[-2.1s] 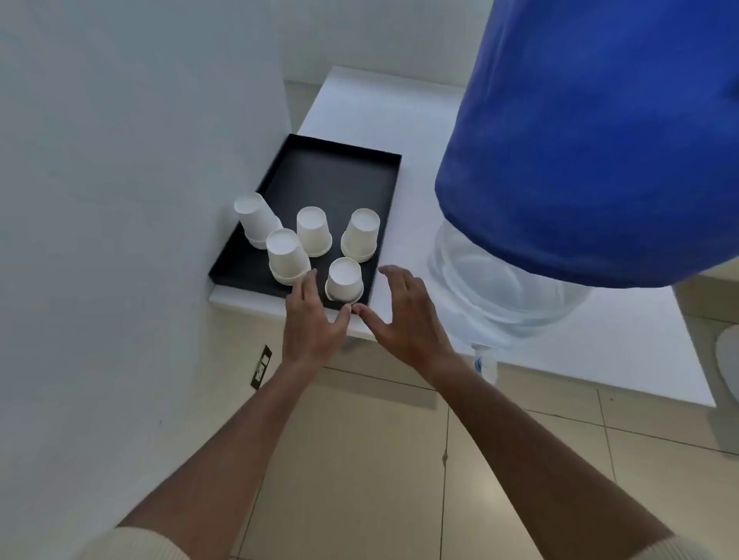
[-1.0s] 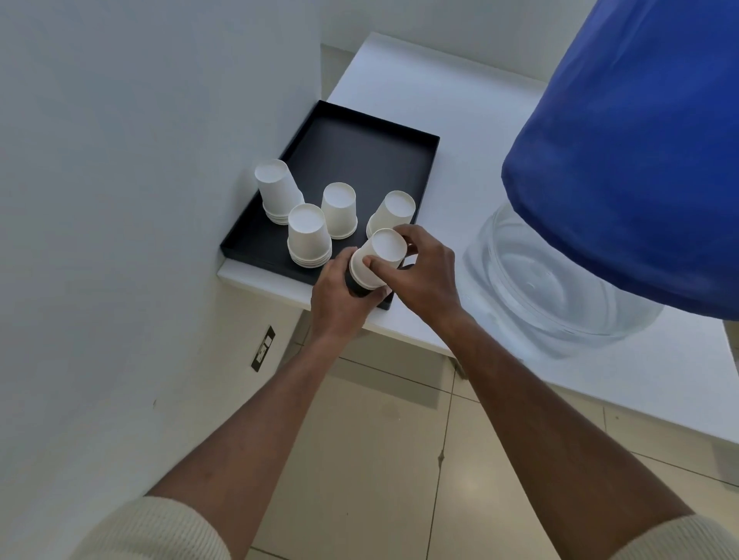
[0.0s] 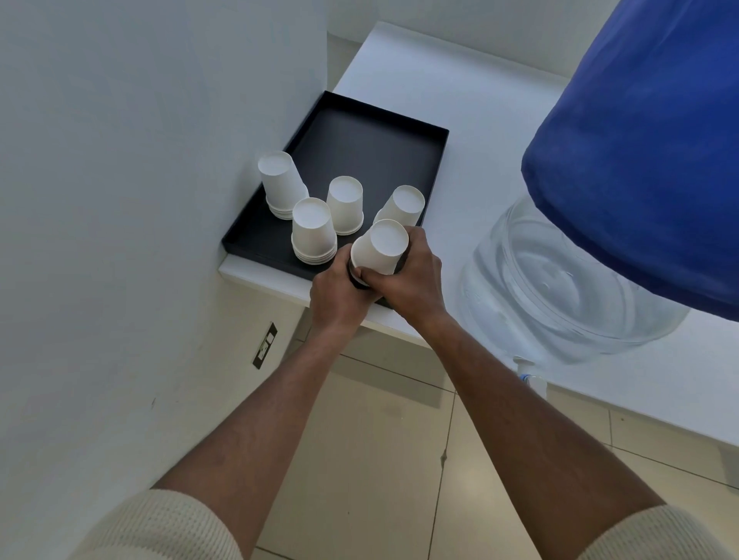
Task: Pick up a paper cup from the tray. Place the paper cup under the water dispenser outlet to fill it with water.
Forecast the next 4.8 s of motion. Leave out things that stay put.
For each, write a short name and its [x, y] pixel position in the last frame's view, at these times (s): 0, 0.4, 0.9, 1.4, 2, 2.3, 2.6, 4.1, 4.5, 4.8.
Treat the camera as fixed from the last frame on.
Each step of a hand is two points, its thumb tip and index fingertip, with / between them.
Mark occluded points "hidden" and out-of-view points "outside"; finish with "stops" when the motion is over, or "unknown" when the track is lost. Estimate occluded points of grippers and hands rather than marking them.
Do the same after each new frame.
white paper cup: [380, 247] [390, 247] [425, 273] [486, 378] [528, 415] [520, 435] [502, 439] [520, 397] stops
left hand: [384, 280]/[364, 250] [391, 280]/[372, 267] [382, 292]/[371, 299] [462, 351]/[472, 368] [574, 455]/[522, 383] [556, 478]/[514, 406] [534, 480]/[501, 412] [544, 391]/[539, 385] [555, 378]/[547, 379] [556, 378]/[550, 375]
right hand: [359, 271]/[392, 238] [367, 271]/[402, 236] [394, 295]/[444, 255] [450, 402]/[514, 354] [515, 451]/[553, 394] [494, 463]/[542, 420] [474, 459]/[514, 426] [489, 402]/[525, 391] [486, 402]/[528, 392] [489, 400]/[525, 382]

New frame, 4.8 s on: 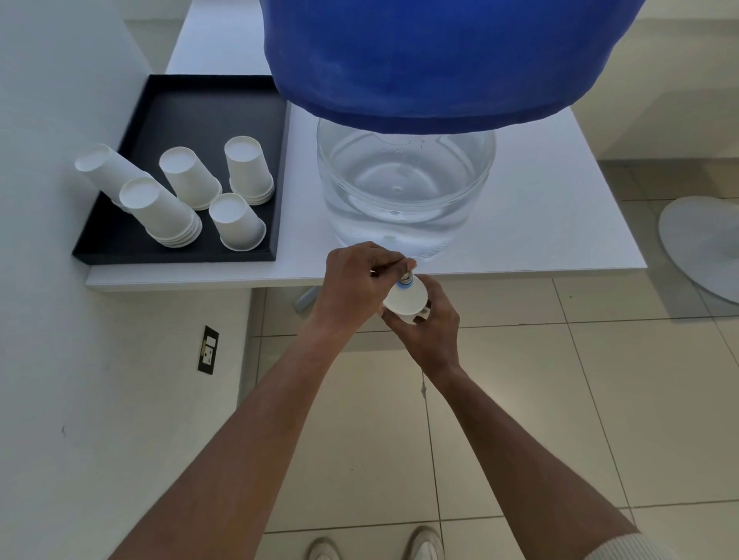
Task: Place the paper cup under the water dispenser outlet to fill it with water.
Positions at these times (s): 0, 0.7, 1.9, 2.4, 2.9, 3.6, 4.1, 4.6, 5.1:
white paper cup: [406, 298] [407, 298] [408, 298] [408, 299] [413, 300] [415, 299] [414, 298] [411, 309] [419, 348]
left hand: [408, 260]/[406, 261] [408, 261]/[405, 260] [409, 262]/[408, 261] [412, 259]/[405, 267] [413, 255]/[399, 280] [410, 291]/[408, 298] [407, 293]/[406, 298] [377, 268]/[386, 302] [356, 316]/[371, 341]
right hand: [381, 308]/[409, 280] [383, 307]/[412, 282] [382, 307]/[411, 284] [384, 307]/[412, 284] [384, 307]/[411, 284] [395, 308]/[412, 287] [394, 308]/[410, 286] [389, 319]/[416, 293] [394, 361]/[429, 329]

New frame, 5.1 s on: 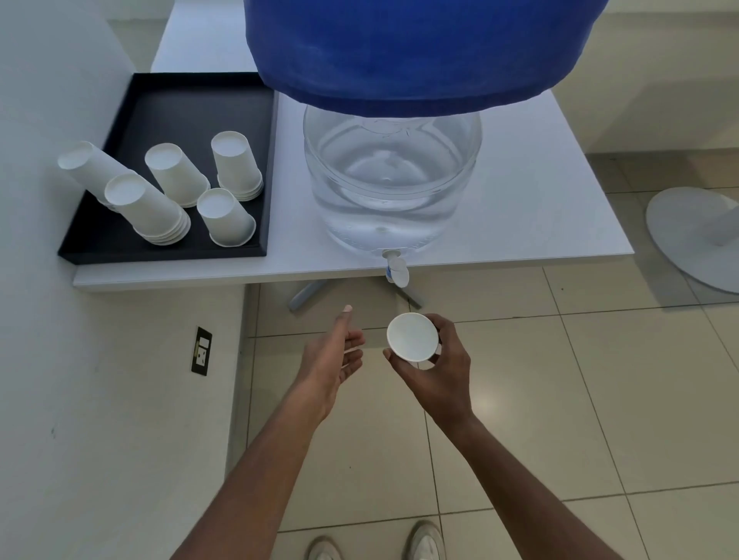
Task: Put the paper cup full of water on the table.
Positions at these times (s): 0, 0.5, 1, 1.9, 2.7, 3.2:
white paper cup: [412, 338] [438, 336] [475, 327] [568, 221] [551, 214] [546, 216]
left hand: [349, 308]/[364, 334] [406, 319]/[418, 331] [448, 317]/[450, 331] [520, 224]/[524, 237] [543, 253]/[520, 215] [540, 263]/[522, 230]
right hand: [388, 352]/[422, 319] [409, 355]/[446, 313] [444, 345]/[481, 301] [538, 230]/[575, 204] [524, 213]/[559, 202] [520, 222]/[556, 207]

